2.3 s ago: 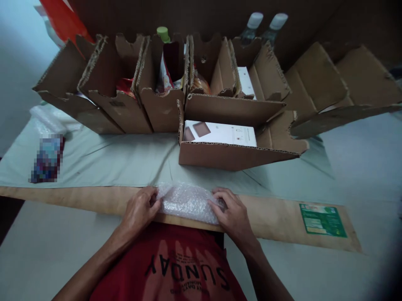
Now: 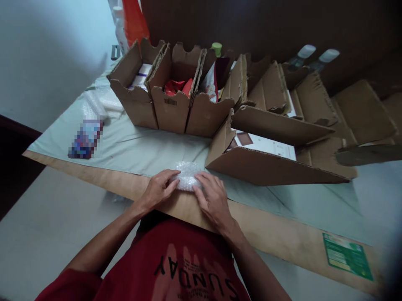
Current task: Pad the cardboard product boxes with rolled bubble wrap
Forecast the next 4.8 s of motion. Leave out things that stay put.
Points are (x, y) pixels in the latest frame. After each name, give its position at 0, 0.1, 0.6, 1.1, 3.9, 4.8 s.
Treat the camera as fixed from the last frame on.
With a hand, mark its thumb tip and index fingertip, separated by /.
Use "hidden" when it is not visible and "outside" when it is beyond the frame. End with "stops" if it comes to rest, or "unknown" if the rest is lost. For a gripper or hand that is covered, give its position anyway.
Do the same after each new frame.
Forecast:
bubble wrap sheet: (188, 176) (188, 176) (183, 182) (199, 201) (322, 163) (299, 160)
cardboard box holding a white carton: (273, 151) (273, 151) (273, 151) (273, 151) (274, 153) (234, 154)
left hand: (176, 180)/(181, 174) (177, 177)/(182, 170) (173, 185)/(169, 172) (197, 203)/(192, 185) (257, 160)/(254, 159) (205, 186)/(199, 162)
right hand: (196, 186)/(191, 179) (195, 190)/(192, 181) (190, 190)/(186, 181) (203, 211)/(203, 190) (340, 164)/(325, 164) (271, 187)/(272, 174)

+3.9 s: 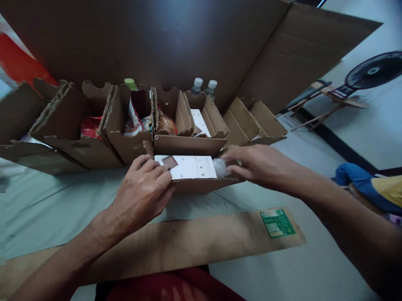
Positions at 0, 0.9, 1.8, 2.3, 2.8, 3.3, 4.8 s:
bubble wrap sheet: (220, 167) (203, 173) (247, 213) (238, 216) (292, 224) (270, 195) (239, 140)
cardboard box holding a white carton: (192, 167) (163, 177) (201, 196) (196, 198) (260, 202) (253, 174) (228, 131)
left hand: (173, 183)/(171, 183) (136, 228)/(126, 202) (172, 220)/(163, 194) (158, 225)/(148, 201) (203, 217)/(205, 188) (196, 223)/(203, 208) (196, 227)/(205, 216)
right hand: (230, 164)/(224, 166) (194, 203)/(196, 186) (224, 240)/(229, 215) (228, 244)/(240, 189) (257, 231)/(307, 223) (236, 200)/(292, 199) (223, 165)/(226, 154)

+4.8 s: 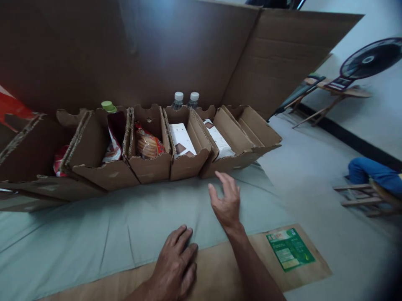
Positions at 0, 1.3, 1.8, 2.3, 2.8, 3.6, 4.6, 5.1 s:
cardboard box holding a white carton: (186, 144) (195, 228) (156, 203) (149, 204) (150, 200) (152, 194) (122, 202) (122, 202)
left hand: (187, 261)/(197, 247) (156, 245)/(152, 224) (131, 234)/(126, 218) (132, 236)/(124, 213) unknown
right hand: (211, 183)/(214, 170) (224, 259)/(229, 230) (177, 255)/(182, 203) (168, 242)/(173, 210) (193, 248)/(195, 210) (182, 213)/(187, 201) unknown

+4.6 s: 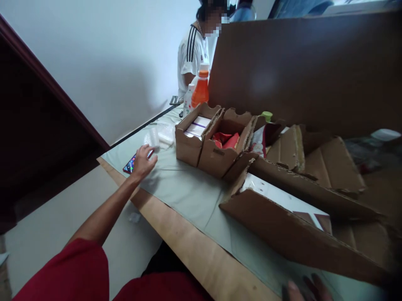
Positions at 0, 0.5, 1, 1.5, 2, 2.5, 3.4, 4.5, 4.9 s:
bubble wrap strip: (152, 140) (152, 137) (151, 130) (241, 255) (250, 260) (264, 273) (202, 241) (202, 207) (202, 216)
left hand: (155, 156)/(156, 150) (149, 137)/(150, 136) (150, 141)/(148, 138) outside (213, 241)/(216, 232) (209, 232)/(207, 230) (209, 182)/(213, 179) (188, 230)/(190, 210) (186, 228)/(191, 217)

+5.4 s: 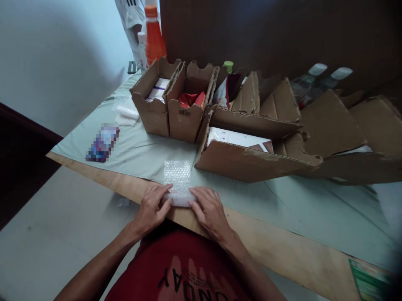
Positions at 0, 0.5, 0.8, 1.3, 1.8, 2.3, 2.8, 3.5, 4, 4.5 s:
cardboard box holding a white carton: (252, 149) (252, 149) (252, 149) (252, 149) (252, 149) (252, 149) (252, 149) (252, 149) (250, 154) (208, 161)
bubble wrap strip: (178, 185) (177, 191) (175, 185) (186, 210) (363, 168) (318, 147) (293, 153) (296, 154) (291, 159) (256, 177)
left hand: (169, 198)/(173, 185) (168, 201)/(173, 188) (167, 184)/(166, 174) (179, 205)/(178, 196) (203, 169)/(195, 147) (208, 173)/(206, 153) (204, 171)/(200, 154) (203, 171)/(197, 155) (213, 169)/(203, 151) (189, 177)/(179, 165)
right hand: (192, 200)/(187, 193) (186, 199)/(181, 190) (180, 198)/(176, 187) (195, 216)/(192, 206) (360, 180)/(354, 165) (331, 144)/(342, 145) (299, 152)/(294, 154) (347, 153)/(334, 158) (285, 183)/(286, 174) (253, 205)/(256, 185)

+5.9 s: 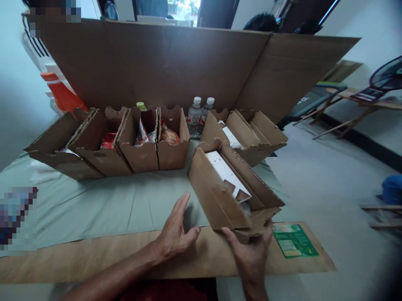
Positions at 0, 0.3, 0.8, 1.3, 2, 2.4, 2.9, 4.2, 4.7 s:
cardboard box holding a white carton: (231, 186) (220, 181) (222, 177) (210, 151) (202, 137) stops
bubble wrap strip: (245, 207) (226, 207) (230, 200) hidden hidden hidden hidden hidden hidden
cardboard box holding an orange snack packet: (173, 138) (173, 138) (173, 138) (173, 138) (173, 138) (173, 139) (204, 211) (209, 174) (209, 174)
left hand: (195, 228)/(188, 194) (202, 225)/(195, 190) (204, 210)/(200, 178) (195, 181)/(192, 163) (166, 208)/(169, 202) (146, 221)/(152, 215) (148, 222)/(145, 199) (153, 214)/(154, 192) (38, 172)/(43, 162)
right hand: (219, 225)/(259, 211) (215, 224)/(245, 212) (232, 210)/(243, 199) (226, 186)/(229, 176) (191, 171)/(186, 159) (172, 154)/(171, 151) (253, 252)/(261, 225) unknown

